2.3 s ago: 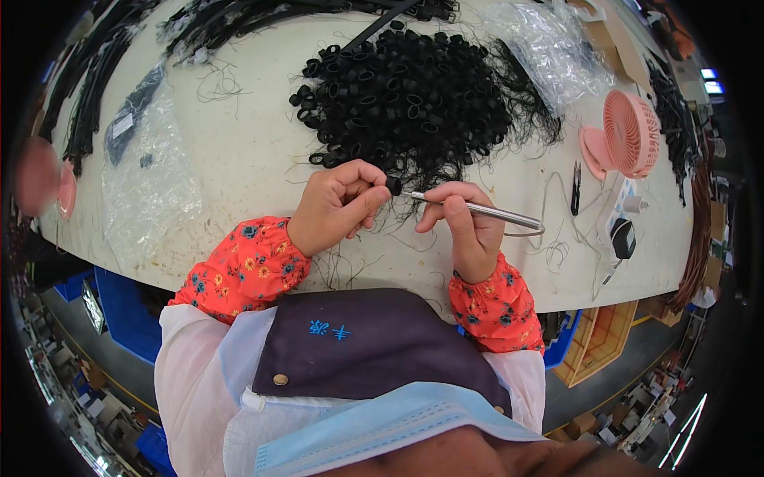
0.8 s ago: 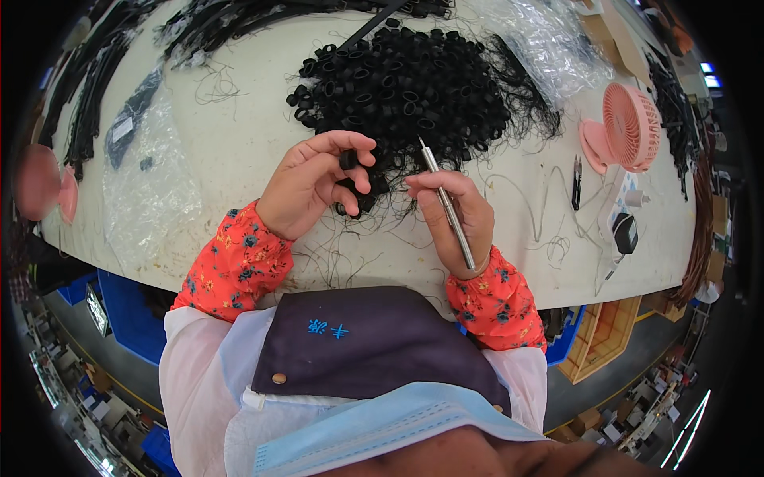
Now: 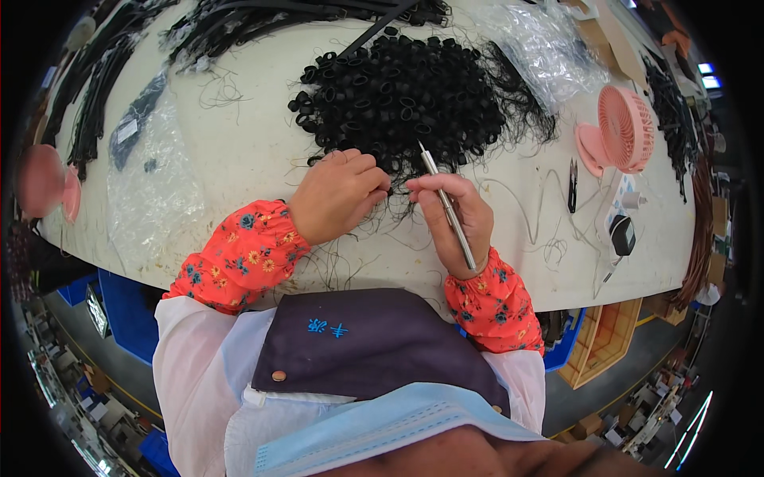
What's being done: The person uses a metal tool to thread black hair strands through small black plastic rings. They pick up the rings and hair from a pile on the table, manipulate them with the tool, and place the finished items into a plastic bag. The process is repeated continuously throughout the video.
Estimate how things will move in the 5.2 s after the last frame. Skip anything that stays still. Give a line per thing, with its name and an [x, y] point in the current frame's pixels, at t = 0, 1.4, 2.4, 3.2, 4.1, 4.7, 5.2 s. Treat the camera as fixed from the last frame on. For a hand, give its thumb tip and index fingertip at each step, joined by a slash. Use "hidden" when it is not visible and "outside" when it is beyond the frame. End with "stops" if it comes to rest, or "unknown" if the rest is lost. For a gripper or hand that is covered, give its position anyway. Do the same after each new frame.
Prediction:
silver pen-shaped metal tool: [448, 207] [442, 220] [463, 207] [431, 218] [436, 221] [463, 203] [461, 205]
small black ring: hidden [401, 205] hidden [394, 201] [398, 202] [385, 205] [387, 206]
right hand: [423, 196]/[423, 181] [409, 213]/[417, 202] [440, 205]/[418, 198] [401, 210]/[413, 188] [408, 212]/[416, 195] [444, 201]/[420, 194] [438, 200]/[416, 196]

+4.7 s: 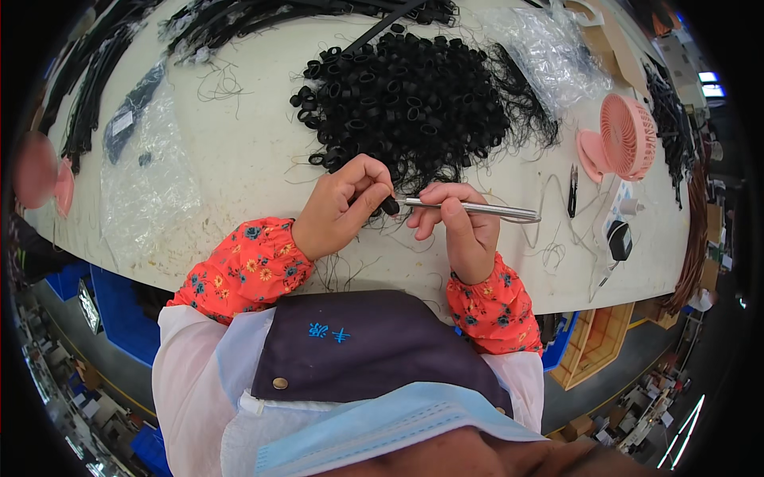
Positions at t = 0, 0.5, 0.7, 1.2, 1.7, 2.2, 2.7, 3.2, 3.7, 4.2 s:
silver pen-shaped metal tool: [469, 207] [468, 209] [471, 212] [448, 216] [450, 211] [479, 210] [473, 205] [436, 210] [436, 219] [434, 218]
small black ring: [389, 206] [391, 208] [389, 205] [410, 189] [407, 194] [389, 181] [395, 187] [401, 200] [399, 202] [397, 205]
left hand: [383, 187]/[383, 186] [384, 189]/[384, 187] [383, 187]/[383, 185] [391, 187]/[398, 181] [398, 203]/[395, 199] [387, 184]/[384, 182] [388, 187]/[387, 186] [387, 205]/[389, 195] [389, 206]/[388, 212] [391, 207]/[403, 198]
right hand: [451, 204]/[426, 197] [445, 203]/[422, 198] [439, 206]/[425, 195] [419, 201]/[432, 186] [412, 205]/[428, 178] [456, 196]/[442, 179] [456, 195]/[431, 188] [405, 209]/[408, 185] [402, 215]/[412, 199] [402, 220]/[408, 199]

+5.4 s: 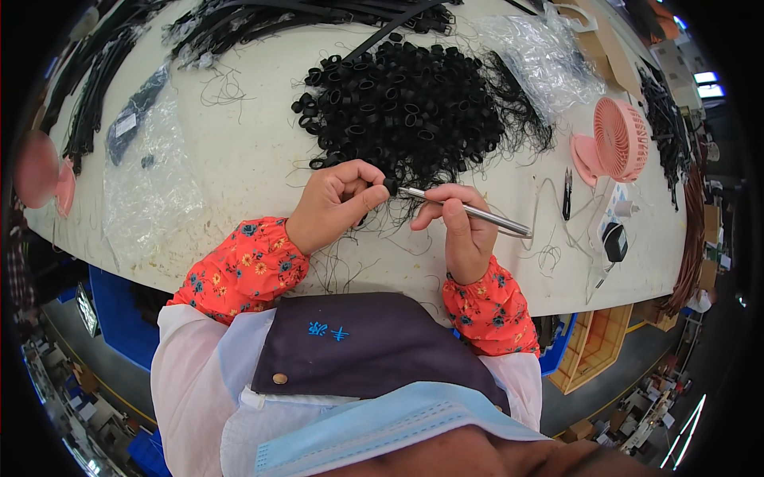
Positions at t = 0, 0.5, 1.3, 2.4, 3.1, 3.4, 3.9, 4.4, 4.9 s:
silver pen-shaped metal tool: [468, 210] [481, 203] [430, 215] [441, 216] [466, 203] [462, 207] [460, 209] [425, 222] [438, 220]
left hand: [381, 191]/[380, 188] [348, 164]/[356, 154] [384, 216]/[381, 210] [389, 206]/[393, 200] [381, 190]/[382, 187] [381, 191]/[381, 188] [381, 192]/[382, 189] [382, 195]/[383, 191] [386, 202]/[392, 195]
right hand: [452, 203]/[431, 191] [470, 194]/[446, 183] [405, 215]/[406, 195] [413, 212]/[419, 201] [452, 199]/[428, 187] [446, 205]/[421, 197] [442, 206]/[418, 199] [397, 216]/[410, 195] [412, 213]/[421, 194]

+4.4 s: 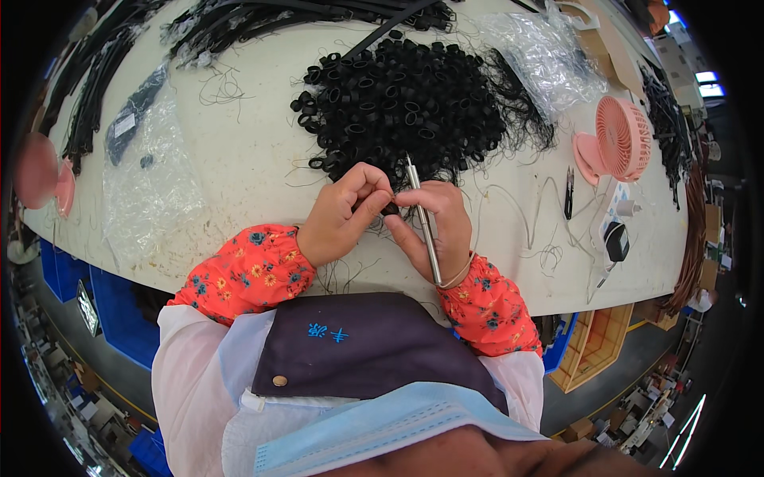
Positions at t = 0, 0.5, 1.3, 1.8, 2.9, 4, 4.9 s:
silver pen-shaped metal tool: [425, 222] [438, 219] [461, 210] [458, 210] [444, 213] [466, 209] [444, 208]
small black ring: [390, 209] [404, 205] [383, 209] hidden [405, 202] [392, 190] [413, 193]
right hand: [397, 215]/[409, 195] [412, 212]/[421, 193] [443, 206]/[419, 201] [437, 207]/[416, 200] [409, 214]/[424, 184] [450, 202]/[430, 195] [411, 206]/[423, 189]

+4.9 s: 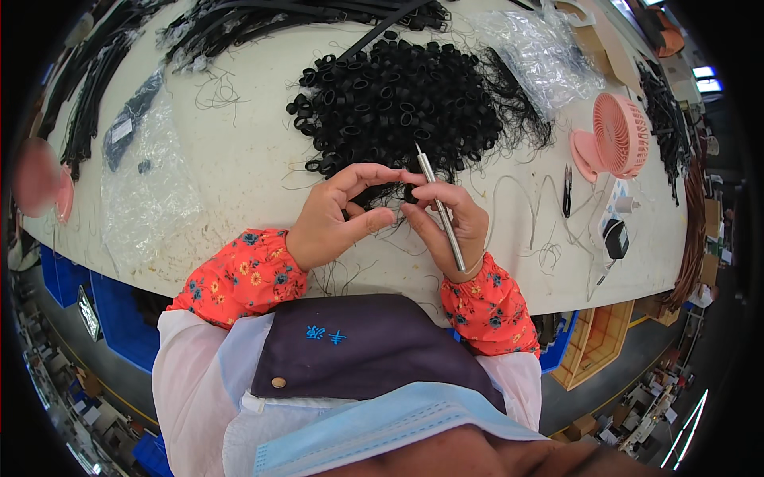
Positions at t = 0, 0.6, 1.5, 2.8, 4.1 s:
silver pen-shaped metal tool: [442, 209] [431, 212] [463, 210] [431, 214] [434, 217]
small black ring: [411, 194] [395, 203] [386, 191] hidden hidden
left hand: [387, 213]/[392, 172] [385, 206]/[387, 205] [378, 197]/[376, 193] [376, 215]/[378, 209] [380, 207]/[385, 203]
right hand: [409, 207]/[420, 191] [404, 215]/[410, 192] [448, 205]/[426, 196] [398, 214]/[408, 190] [407, 214]/[413, 194]

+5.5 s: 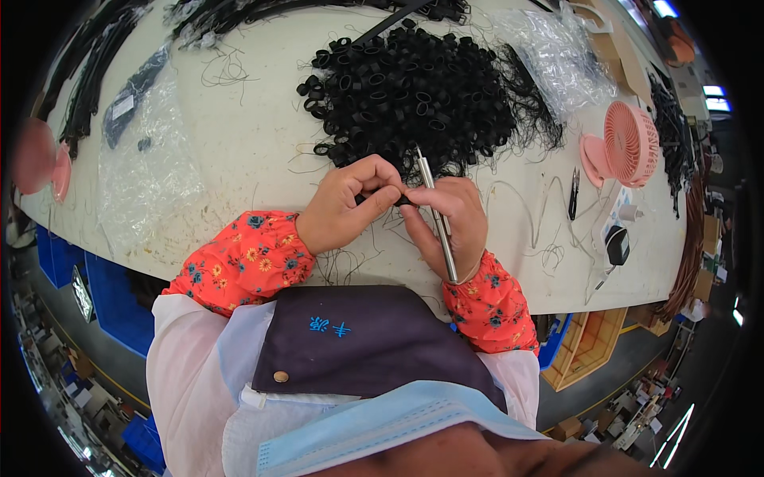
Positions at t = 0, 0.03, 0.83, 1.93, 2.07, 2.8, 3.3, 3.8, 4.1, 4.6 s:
silver pen-shaped metal tool: [438, 217] [437, 217] [475, 203] [446, 215] [445, 216] [461, 209] [471, 202] [470, 203] [475, 205] [449, 212]
right hand: [412, 207]/[417, 192] [412, 206]/[418, 190] [462, 198]/[432, 194] [418, 205]/[428, 186] [419, 206]/[426, 188] [442, 197]/[428, 179] [454, 196]/[430, 194] [451, 198]/[428, 195] [452, 198]/[433, 192] [416, 201]/[431, 187]

